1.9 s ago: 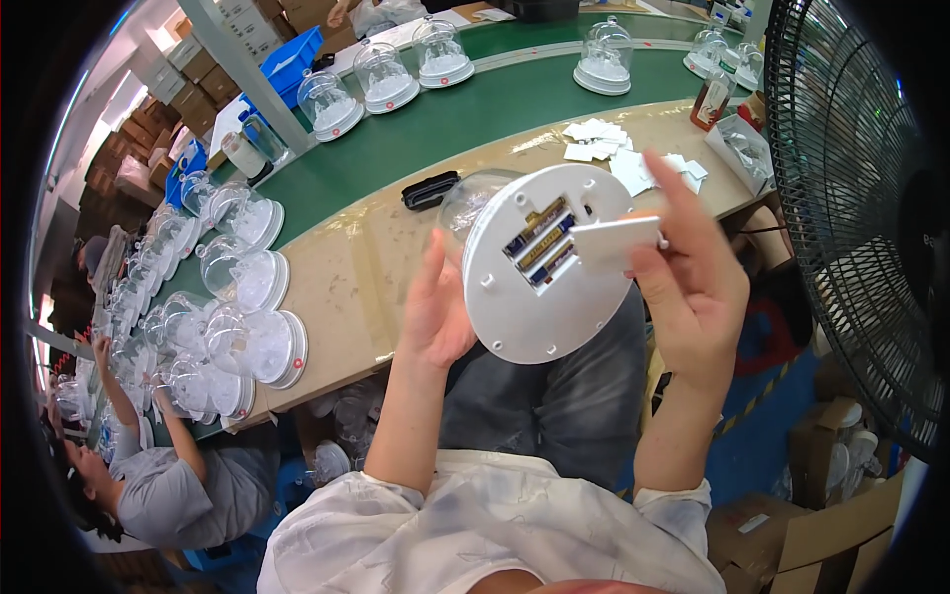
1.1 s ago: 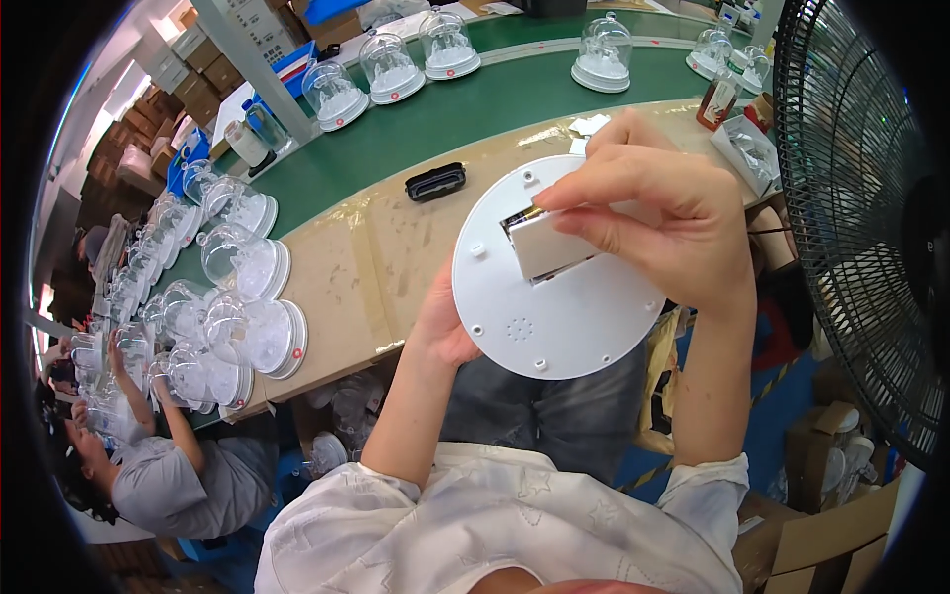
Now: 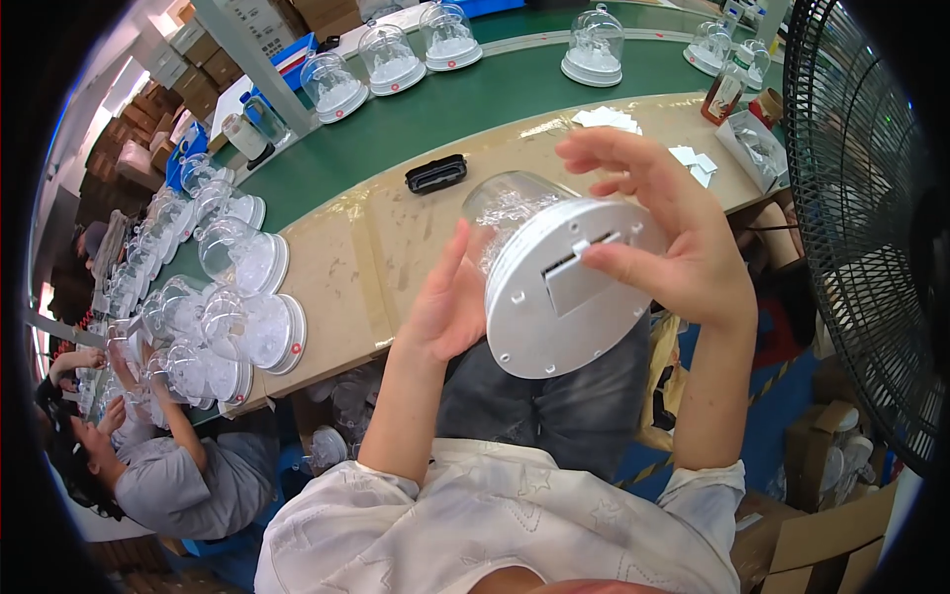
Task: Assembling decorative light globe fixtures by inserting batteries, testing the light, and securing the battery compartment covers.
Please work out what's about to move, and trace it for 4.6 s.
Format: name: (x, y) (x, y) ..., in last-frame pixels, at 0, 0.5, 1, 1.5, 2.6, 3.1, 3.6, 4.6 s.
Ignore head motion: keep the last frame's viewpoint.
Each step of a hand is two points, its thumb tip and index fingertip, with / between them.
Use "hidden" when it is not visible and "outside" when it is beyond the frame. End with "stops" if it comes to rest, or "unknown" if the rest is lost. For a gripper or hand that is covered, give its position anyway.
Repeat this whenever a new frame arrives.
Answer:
clear dome light with white base: (552, 270) (513, 220) (348, 124) (340, 127) (317, 124) stops
clear dome light with loose base plate: (594, 48) (594, 48) (594, 48) (594, 48) (594, 48) (594, 48) (574, 33) outside
left hand: (460, 221)/(524, 224) (438, 201)/(477, 186) (361, 116)/(293, 118) (355, 119)/(293, 112) (550, 267)/(557, 261) (532, 248)/(541, 245) (566, 56)/(531, 17) (500, 42)/(411, 23)
right hand: (601, 256)/(573, 176) (616, 235)/(622, 179) (608, 347)/(601, 343) (608, 345)/(600, 343) (650, 196)/(678, 174) (636, 189)/(648, 183) (648, 188)/(646, 195) (658, 187)/(656, 194)

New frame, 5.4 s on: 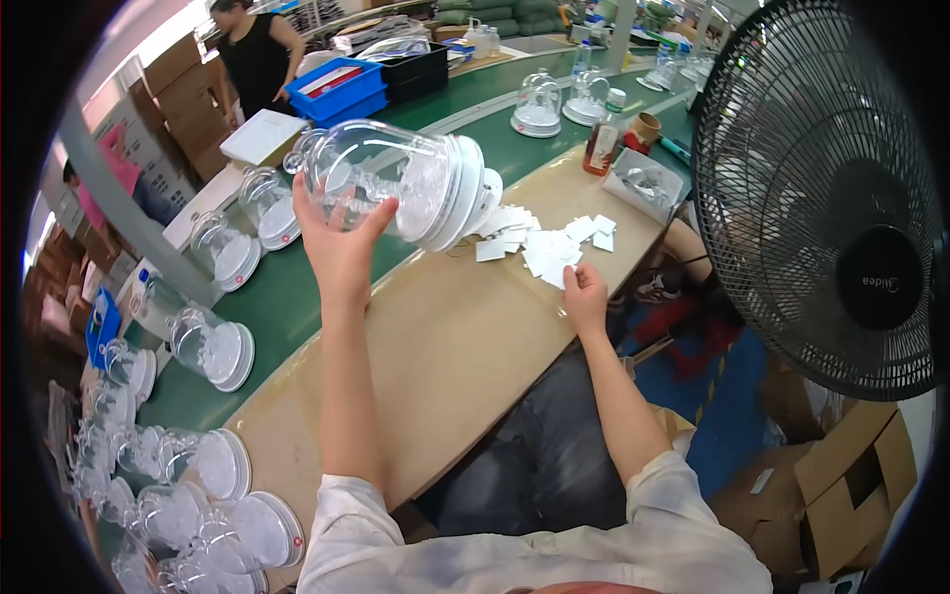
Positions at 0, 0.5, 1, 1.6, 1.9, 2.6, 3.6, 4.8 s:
clear dome light with loose base plate: (398, 184) (534, 96) (575, 115) (569, 149) (571, 156) (577, 160) (568, 157) (568, 157)
white battery cover: (557, 275) (547, 290) (547, 290) (550, 288) (546, 291) (551, 288) (545, 280) (551, 278)
left hand: (399, 200)/(310, 170) (538, 106)/(448, 58) (584, 125)/(535, 66) (575, 156)/(540, 104) (578, 166)/(550, 112) (575, 176)/(545, 121) (391, 293)/(389, 280) (370, 292)/(370, 322)

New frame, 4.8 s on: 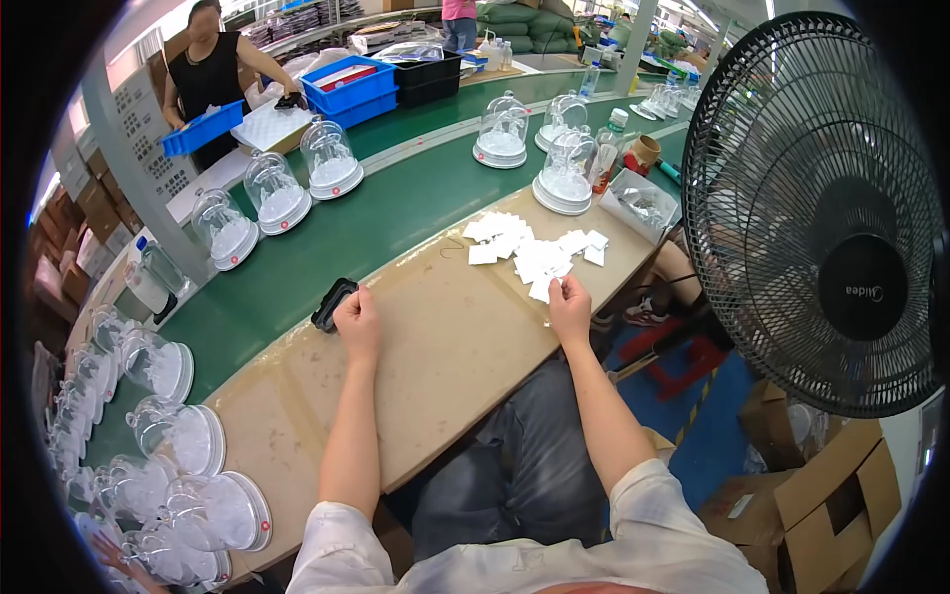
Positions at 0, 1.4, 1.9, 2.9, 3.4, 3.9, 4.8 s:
left hand: (363, 285)/(361, 314) (365, 288)/(386, 311) (366, 280)/(386, 305) stops

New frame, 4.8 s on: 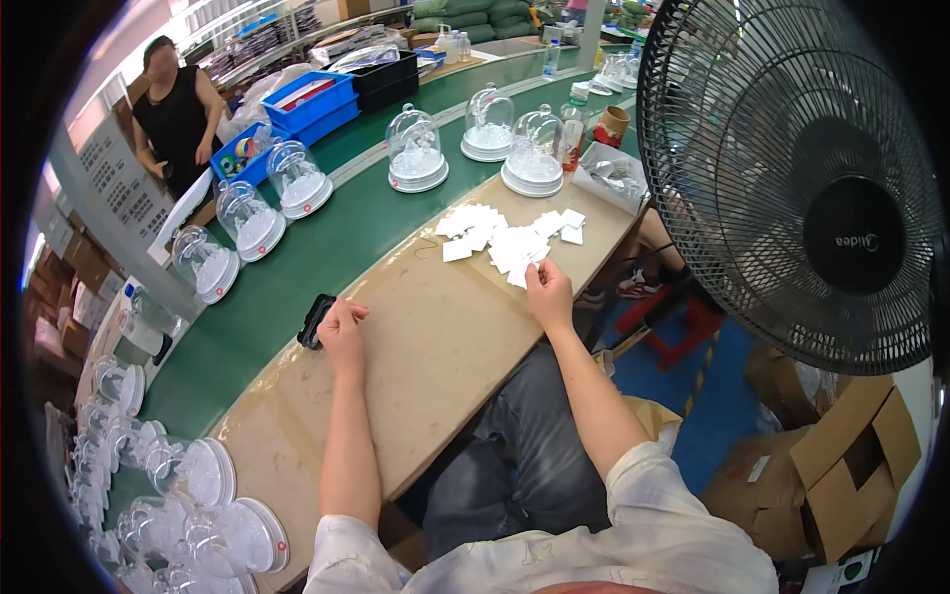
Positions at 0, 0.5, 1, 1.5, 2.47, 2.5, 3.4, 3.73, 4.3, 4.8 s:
clear dome light with white base: (416, 150) (416, 150) (425, 144) (405, 169) (175, 245) (162, 249) (208, 241) (221, 248) (253, 245) (265, 233)
white battery cover: (520, 275) (523, 276) (522, 281) (524, 276) (525, 151) (515, 140) (317, 193) (295, 222) (284, 251) (320, 203)
left hand: (345, 301)/(365, 314) (433, 215)/(422, 206) (422, 141)/(373, 123) (373, 163)/(334, 176) (257, 274)/(275, 224) (236, 280)/(255, 227) (181, 277)/(208, 230) (182, 280)/(217, 227) (185, 262)/(260, 210) (193, 273)/(263, 220)
right hand: (529, 266)/(533, 278) (533, 268)/(537, 281) (529, 274)/(532, 286) (532, 266)/(537, 279) (529, 179)/(513, 173) (522, 164)/(502, 158) (322, 213)/(352, 135) (301, 248)/(328, 175) (303, 240)/(306, 223) (342, 183)/(357, 144)

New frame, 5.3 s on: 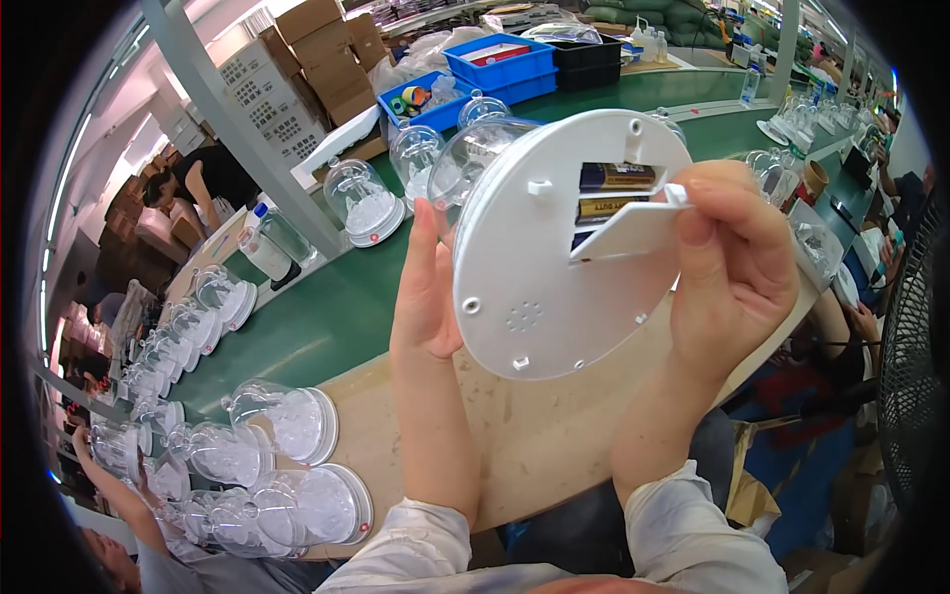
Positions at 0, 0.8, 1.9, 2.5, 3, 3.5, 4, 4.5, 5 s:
clear dome light with white base: (557, 230) (555, 234) (536, 243) (403, 231) (415, 258) (376, 274) stops
clear dome light with red sticker: (663, 128) (663, 128) (663, 128) (663, 128) (663, 128) (663, 128) (586, 180) (557, 178) (614, 213)
left hand: (407, 199)/(501, 194) (403, 201)/(498, 192) (392, 218)/(459, 193) (415, 230)/(334, 218) (429, 250)/(364, 226) (457, 208)/(441, 183) (625, 181)/(568, 128) (573, 170)/(479, 152) (486, 227)/(568, 191)
right hand: (675, 211)/(703, 181) (655, 223)/(673, 196) (615, 248)/(610, 143) (842, 240)/(826, 210) (807, 218)/(779, 193) (648, 301)/(667, 274) (646, 294)/(652, 278) (642, 290)/(651, 276) (642, 285)/(649, 279)

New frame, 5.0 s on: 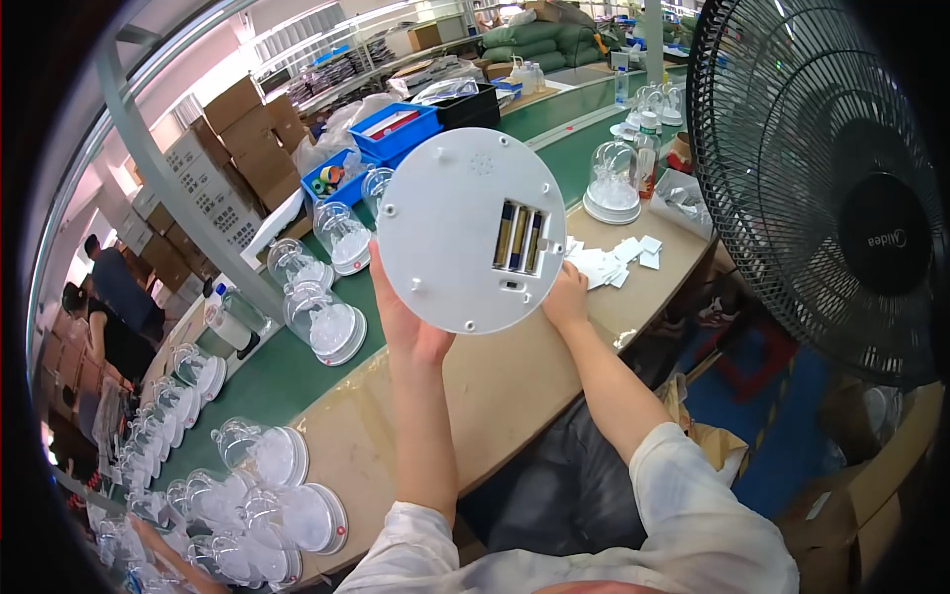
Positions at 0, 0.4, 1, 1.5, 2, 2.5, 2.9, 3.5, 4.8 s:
clear dome light with red sticker: (468, 230) (413, 228) (389, 224) (381, 241) (421, 251) (462, 266) (458, 258) (447, 259) (314, 305)
white battery cover: hidden hidden (553, 216) (560, 272) (527, 300) (524, 295) (528, 290) (520, 282) hidden
left hand: (367, 257)/(414, 222) (345, 277)/(382, 243) (342, 269)/(378, 236) (346, 272)/(384, 233) (346, 283)/(372, 242) (346, 254)/(397, 229) (351, 244)/(408, 216) (337, 248)/(406, 217) (338, 285)/(279, 298)
right hand: (536, 286)/(542, 280) (538, 286)/(542, 275) (556, 219)/(551, 211) (581, 289)/(586, 266) (540, 309)/(551, 251) (536, 309)/(540, 254) (544, 295)/(554, 244) (543, 285)/(561, 218) (501, 326)/(502, 320)

